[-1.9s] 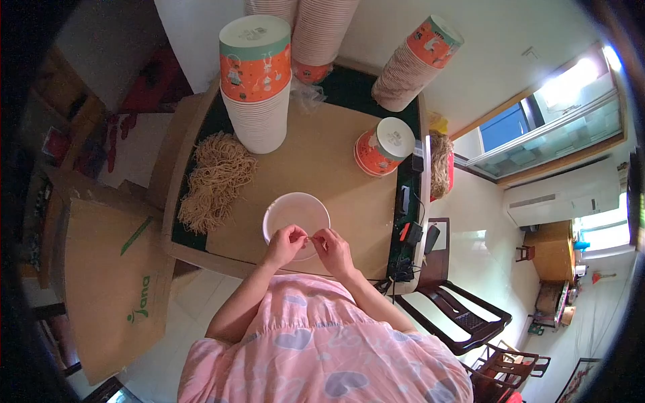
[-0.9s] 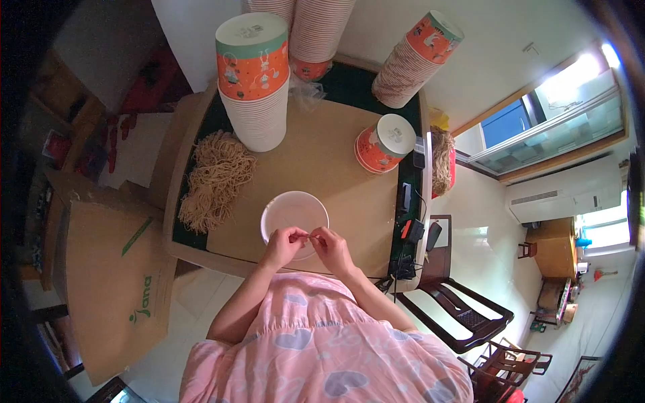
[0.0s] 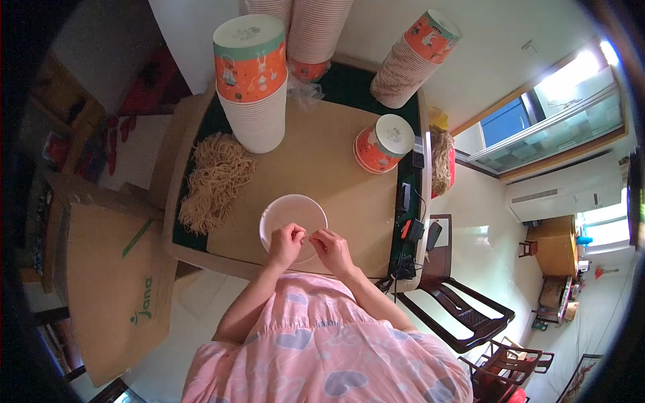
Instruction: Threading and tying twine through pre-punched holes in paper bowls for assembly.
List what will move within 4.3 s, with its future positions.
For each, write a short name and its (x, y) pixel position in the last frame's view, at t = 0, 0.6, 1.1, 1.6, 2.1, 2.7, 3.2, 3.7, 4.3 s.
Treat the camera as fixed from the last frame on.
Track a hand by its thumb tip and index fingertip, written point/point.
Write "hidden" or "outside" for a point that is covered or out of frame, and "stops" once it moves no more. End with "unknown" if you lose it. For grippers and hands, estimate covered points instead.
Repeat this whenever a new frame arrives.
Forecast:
orange printed paper bowl: (293, 224) (295, 226) (292, 226) (297, 224) (301, 229) (300, 235) (306, 226) (371, 165) (418, 128)
piece of tan twine: (306, 238) (312, 237) (318, 241) (322, 237) (324, 240) (309, 217) (316, 213) (297, 172) hidden
left hand: (302, 232)/(303, 233) (309, 239)/(308, 238) (313, 240)/(312, 240) (318, 239)/(316, 238) (315, 239)/(312, 240) (291, 199)/(290, 196) (291, 181)/(293, 195) (278, 148)/(307, 148) (367, 129)/(370, 127)
right hand: (313, 240)/(314, 238) (317, 240)/(317, 236) (322, 245)/(322, 240) (324, 244)/(325, 236) (331, 245)/(332, 241) (338, 239)/(338, 233) (336, 233)/(331, 230) (400, 197)/(405, 193) (449, 155)/(453, 152)

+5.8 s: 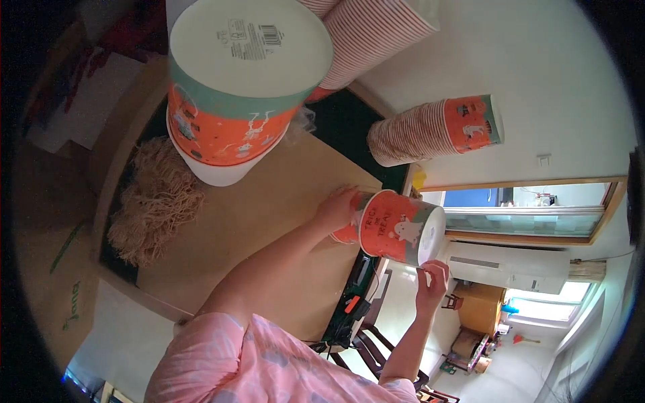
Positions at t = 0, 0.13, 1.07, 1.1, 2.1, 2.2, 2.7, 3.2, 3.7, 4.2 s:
orange printed paper bowl: (399, 229) (399, 229) (382, 220) (385, 222) (385, 223) (383, 220) (379, 221) (382, 247) stops
orange printed paper bowl: (242, 81) (242, 81) (242, 81) (242, 81) (242, 81) (242, 81) (242, 81) (242, 81) (241, 79) outside
left hand: (355, 207)/(359, 188) (359, 207)/(361, 189) (344, 199)/(349, 188) (347, 196)/(353, 187) (339, 186)/(339, 184) (327, 211)/(326, 207) (326, 268)/(324, 266) (242, 248)/(241, 245) (190, 134)/(190, 134) (214, 142)/(216, 155)
right hand: (420, 270)/(425, 268) (420, 270)/(424, 267) (405, 255)/(408, 251) (407, 256)/(410, 253) (407, 257)/(411, 252) (406, 254)/(410, 250) (395, 253)/(398, 248) (395, 241)/(399, 229) (287, 107)/(287, 77) (375, 51)/(382, 18)

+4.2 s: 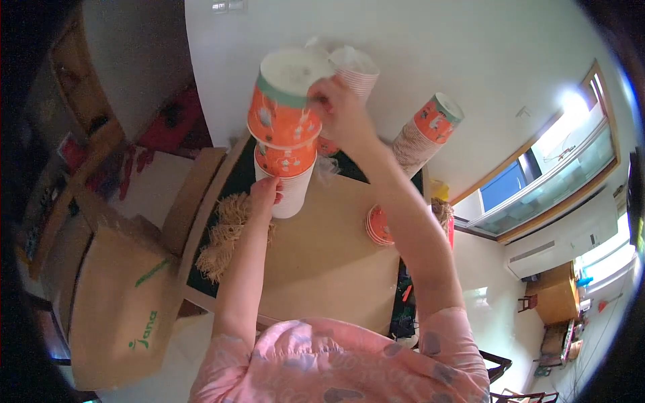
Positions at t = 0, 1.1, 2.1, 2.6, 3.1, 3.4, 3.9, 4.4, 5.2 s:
orange printed paper bowl: (289, 98) (321, 277) (323, 276) (325, 275) (308, 291) (307, 275) (307, 272) (305, 267) (303, 275)
piece of tan twine: hidden hidden (287, 331) (305, 312) (334, 315) (320, 318) (327, 308) (306, 311) (308, 313)
left hand: (277, 178)/(280, 186) (257, 283)/(253, 283) (272, 337)/(272, 334) (231, 368)/(232, 372) (236, 359)/(235, 364) (240, 348)/(239, 353) (305, 297)/(305, 290) (300, 286)/(304, 278) (309, 295)/(316, 281)
right hand: (318, 107)/(316, 99) (349, 289)/(356, 276) (300, 335)/(303, 330) (319, 318)/(319, 316) (333, 296)/(334, 294) (332, 289)/(333, 288) (333, 301)/(333, 301) (315, 290)/(316, 287) (317, 294)/(320, 289)

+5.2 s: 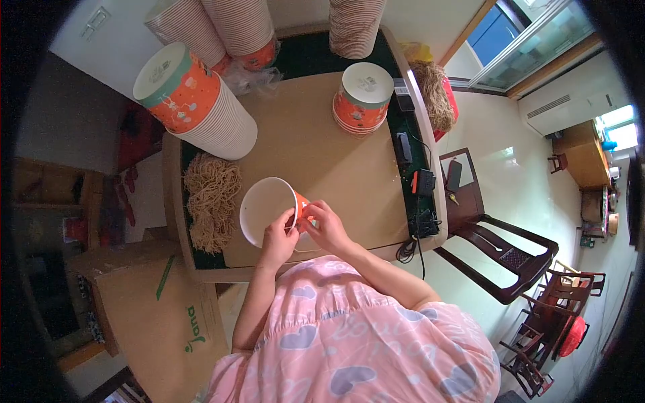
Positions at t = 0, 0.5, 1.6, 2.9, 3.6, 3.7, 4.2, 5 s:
orange printed paper bowl: (274, 212) (281, 211) (274, 217) (282, 228) (280, 229) (279, 229) (291, 245) (287, 245)
piece of tan twine: (300, 249) (321, 239) (303, 235) (315, 223) (314, 231) (313, 231) (321, 229) (317, 236)
left hand: (295, 228)/(296, 209) (309, 217)/(311, 211) (299, 222)/(299, 222) (307, 218)/(312, 214) (314, 221)/(317, 223) (314, 221)/(317, 222) (316, 226)/(319, 227) (317, 227)/(317, 229)
right hand: (302, 223)/(304, 216) (320, 219)/(318, 215) (309, 226)/(302, 220) (316, 222)/(319, 218) (315, 229)/(316, 226) (316, 227)/(317, 225) (324, 227)/(323, 224) (322, 237)/(321, 233)

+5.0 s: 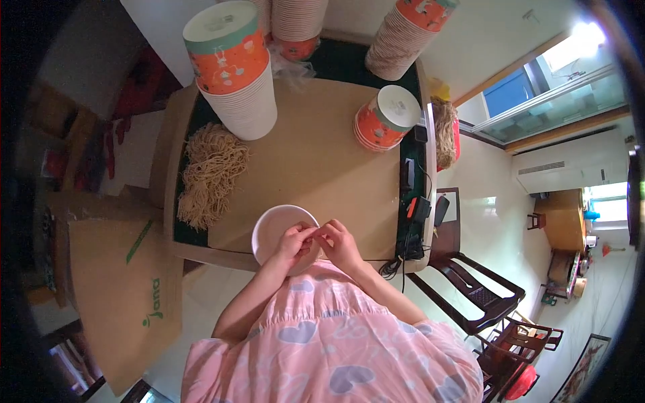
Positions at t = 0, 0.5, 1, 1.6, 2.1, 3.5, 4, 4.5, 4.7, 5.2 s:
orange printed paper bowl: (285, 239) (294, 229) (290, 237) (289, 238) (289, 239) (285, 237) stops
left hand: (314, 228)/(314, 230) (323, 228)/(324, 228) (325, 245)/(324, 243) (319, 240)/(319, 238) (317, 238)/(313, 239) (313, 238)/(313, 235) (303, 240)/(304, 240) (302, 239)/(303, 237) stops

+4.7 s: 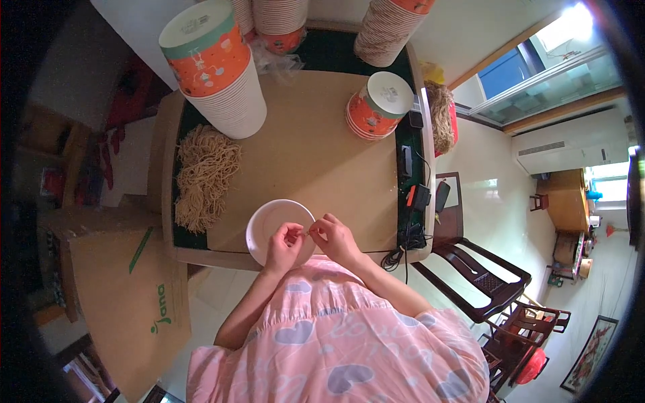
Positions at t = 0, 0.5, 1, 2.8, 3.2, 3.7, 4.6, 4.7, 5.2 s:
orange printed paper bowl: (281, 233) (282, 233) (283, 233) (293, 222) stops
left hand: (302, 233)/(301, 228) (301, 231)/(301, 228) (302, 234)/(301, 232) (315, 230)/(315, 224) (312, 229)/(311, 223) (308, 231)/(308, 226) (306, 227)/(308, 227) (305, 226)/(307, 227) (304, 224)/(302, 226)

